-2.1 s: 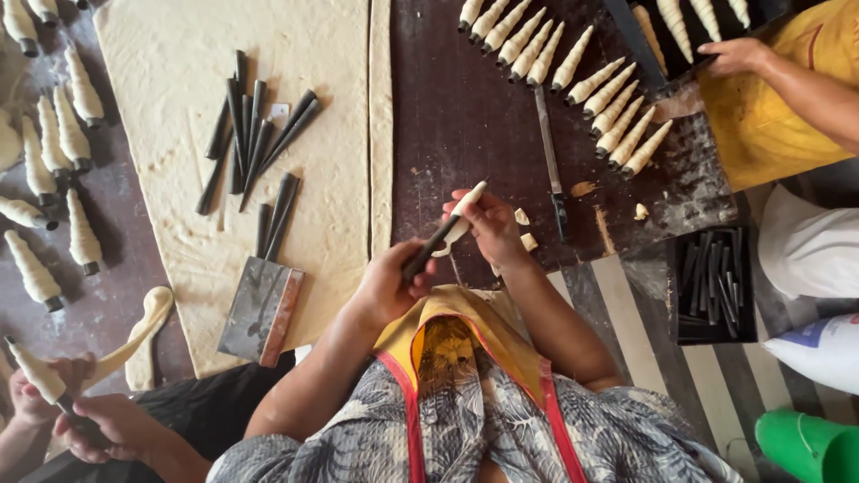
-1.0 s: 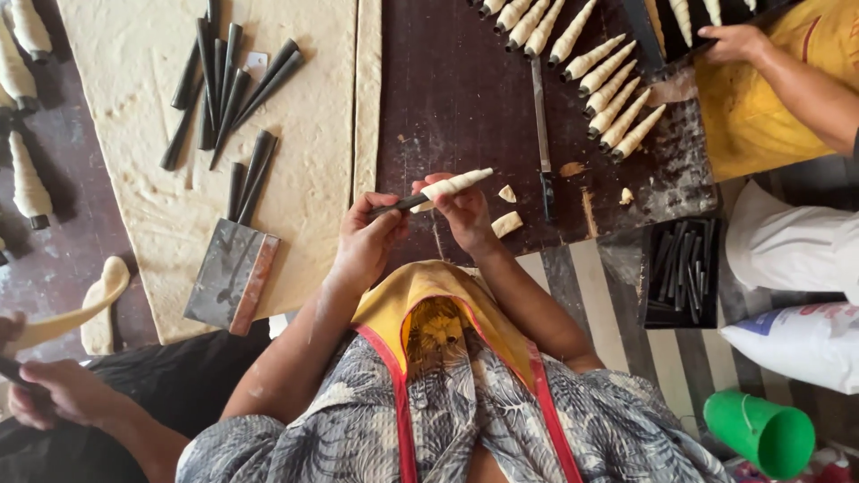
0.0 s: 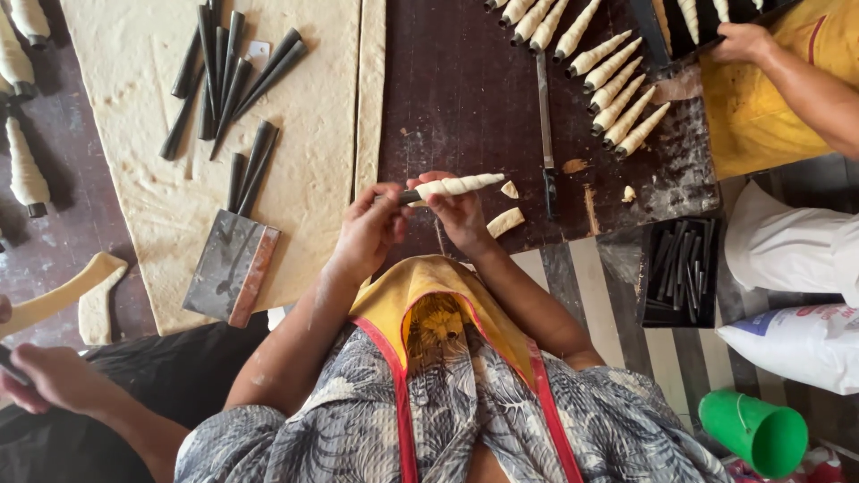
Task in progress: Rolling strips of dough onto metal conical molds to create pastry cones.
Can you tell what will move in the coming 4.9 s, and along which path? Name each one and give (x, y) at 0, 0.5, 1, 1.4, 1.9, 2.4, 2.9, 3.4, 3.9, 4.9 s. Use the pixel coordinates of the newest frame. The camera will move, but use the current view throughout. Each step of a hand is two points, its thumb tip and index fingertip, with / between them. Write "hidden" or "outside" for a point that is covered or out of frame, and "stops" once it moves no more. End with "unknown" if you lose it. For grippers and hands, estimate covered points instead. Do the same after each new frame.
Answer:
metal cone mold wrapped in dough: (450, 188) (451, 181) (449, 169) (448, 166) (440, 163) (442, 170) (434, 157) (440, 166) (433, 163) (426, 190)
dough strip: (443, 190) (442, 185) (439, 179) (432, 185) (426, 180) (426, 184) (420, 177) (425, 180) (421, 179) (425, 190)
left hand: (390, 194)/(396, 192) (392, 196)/(398, 197) (396, 195)/(400, 193) (399, 200)/(395, 198) (401, 200)/(392, 194) (398, 202)/(391, 196) (395, 199)/(385, 196) (395, 199)/(388, 196) (393, 204)/(389, 204) (403, 207)/(400, 203)
right hand: (433, 197)/(424, 177) (425, 198)/(419, 180) (426, 199)/(419, 179) (424, 199)/(416, 180) (420, 194)/(412, 185) (421, 197)/(411, 190) (417, 202)/(408, 198) (416, 201)/(406, 198) (415, 205)/(405, 198) (407, 232)/(402, 228)

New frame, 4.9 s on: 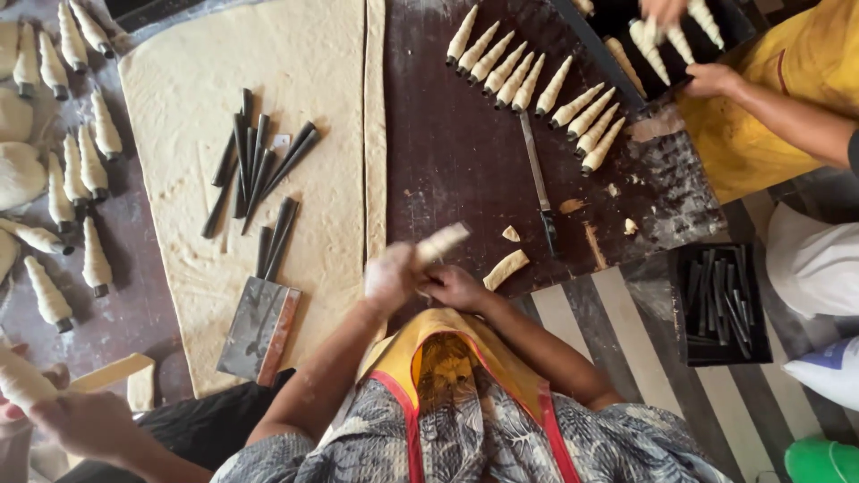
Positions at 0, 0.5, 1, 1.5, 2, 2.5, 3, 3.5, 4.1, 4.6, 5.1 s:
metal cone mold wrapped in dough: (435, 247) (430, 235) (416, 236) (466, 215) (591, 198) (601, 158) stops
metal cone mold: (283, 240) (283, 240) (283, 240) (283, 240) (283, 240) (283, 240) (283, 240) (208, 235) (169, 176) (282, 207) (300, 253)
long dough strip: (376, 141) (376, 141) (376, 141) (376, 141) (376, 141) (376, 141) (376, 141) (376, 141) (376, 141) (308, 79) (339, 254)
dough strip: (435, 247) (430, 235) (416, 236) (466, 215) (591, 198) (601, 158) stops
left hand: (415, 264)/(412, 261) (425, 257)/(415, 239) (414, 254)/(406, 243) (469, 237)/(451, 214) (573, 225)/(570, 197) (580, 210)/(580, 178) (394, 281)/(388, 267) (272, 239)/(262, 227) (281, 219)/(273, 209) (333, 240)/(338, 236) (365, 255)/(368, 258)
right hand: (422, 288)/(416, 285) (428, 252)/(428, 244) (430, 243)/(425, 242) (461, 247)/(450, 242) (559, 236)/(565, 224) (599, 250)/(606, 237) (494, 214)/(488, 210) (407, 245)/(401, 243) (383, 147)/(391, 138) (397, 111)/(402, 104) (394, 258)/(384, 258)

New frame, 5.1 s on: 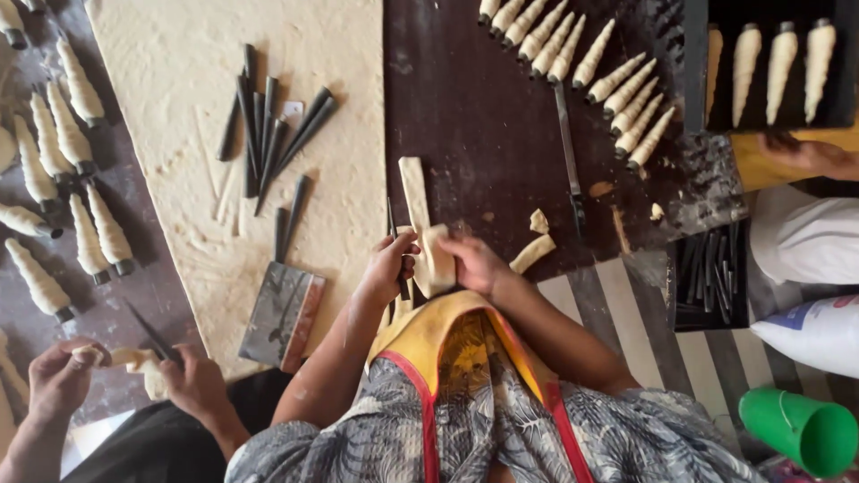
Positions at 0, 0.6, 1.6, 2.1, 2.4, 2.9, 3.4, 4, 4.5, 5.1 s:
metal cone mold: (397, 251) (422, 246) (455, 239) (438, 234) (438, 226) (438, 210) (438, 191) (430, 195) (411, 218) (437, 209)
long dough strip: (429, 248) (436, 245) (507, 144) (525, 123) (463, 175) (443, 215) (445, 231) (444, 229) (448, 216) (448, 218)
left hand: (411, 235)/(413, 237) (438, 259)/(434, 252) (466, 255)/(459, 255) (450, 245)/(439, 238) (424, 233)/(429, 231) (425, 203)/(427, 212) (445, 217)/(440, 209) (434, 214)/(428, 217) (414, 218)/(422, 210) (423, 226)/(422, 214)
right hand: (442, 238)/(431, 238) (442, 223)/(429, 225) (518, 15)/(503, 18) (572, 12)/(555, 16) (499, 111)/(484, 114) (442, 236)/(434, 244) (439, 223)/(435, 224) (433, 230)/(427, 228) (452, 204)/(445, 206) (464, 194)/(459, 194)

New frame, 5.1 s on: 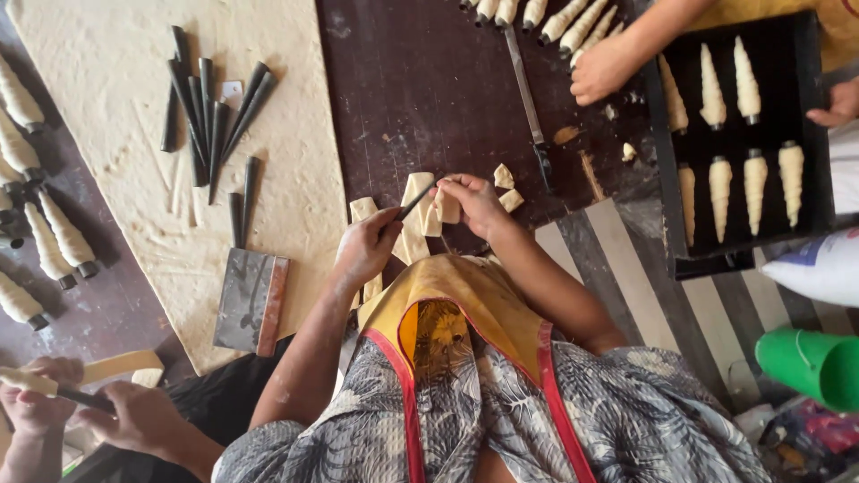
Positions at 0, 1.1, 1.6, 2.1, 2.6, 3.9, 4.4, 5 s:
metal cone mold: (415, 203) (425, 212) (416, 209) (417, 203) (421, 201) (421, 204) (430, 186) (435, 186)
right hand: (443, 181)/(439, 180) (439, 195)/(434, 191) (441, 188)/(434, 185) (442, 181)/(432, 166) (443, 177)/(431, 171) (430, 189)/(417, 186) (425, 191)/(412, 179) (429, 192)/(417, 179)

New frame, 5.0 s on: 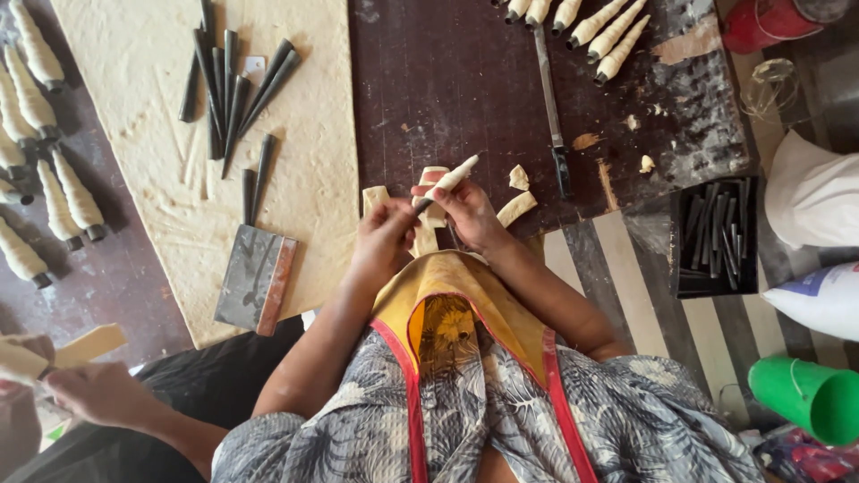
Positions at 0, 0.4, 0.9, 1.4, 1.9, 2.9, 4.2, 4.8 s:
metal cone mold: (444, 185) (446, 183) (441, 187) (452, 177) (455, 173) (457, 173) (460, 167) (459, 165)
long dough strip: (429, 219) (429, 216) (427, 219) (425, 223) (423, 225) (418, 231) (418, 237) (416, 239)

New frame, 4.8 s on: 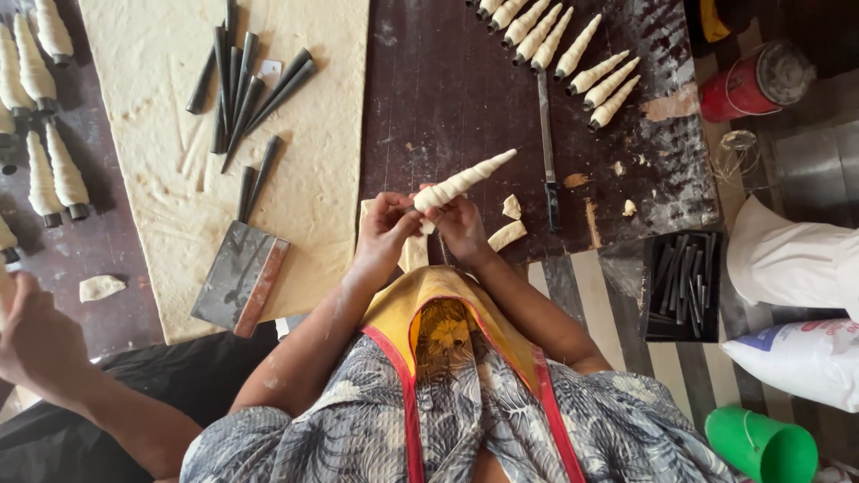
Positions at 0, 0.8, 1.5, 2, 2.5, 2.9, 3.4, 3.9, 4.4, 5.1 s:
metal cone mold: (462, 181) (434, 193) (449, 172) (485, 144) (462, 86) (456, 99) stops
long dough strip: (417, 244) (411, 252) (422, 254) (420, 232) (420, 232) (406, 226) (412, 212) (426, 212) (424, 219) (447, 213)
metal cone mold: (285, 94) (285, 94) (285, 94) (285, 94) (285, 94) (280, 60) (289, 49) (392, 159) (406, 150) (428, 192)
left hand: (415, 213)/(410, 206) (419, 215)/(412, 199) (445, 194)/(431, 166) (468, 166)/(470, 143) (435, 106)/(422, 69) (298, 65)/(291, 43) (319, 62)/(321, 43) (393, 206)/(388, 197) (408, 183)/(403, 178) (403, 212)/(403, 203)
right hand: (432, 212)/(424, 188) (408, 227)/(409, 218) (432, 209)/(428, 200) (464, 203)/(468, 184) (435, 205)/(439, 186) (411, 212)/(415, 203) (414, 199)/(419, 195) (429, 180)/(420, 171) (416, 210)/(410, 198) (450, 186)/(440, 179)

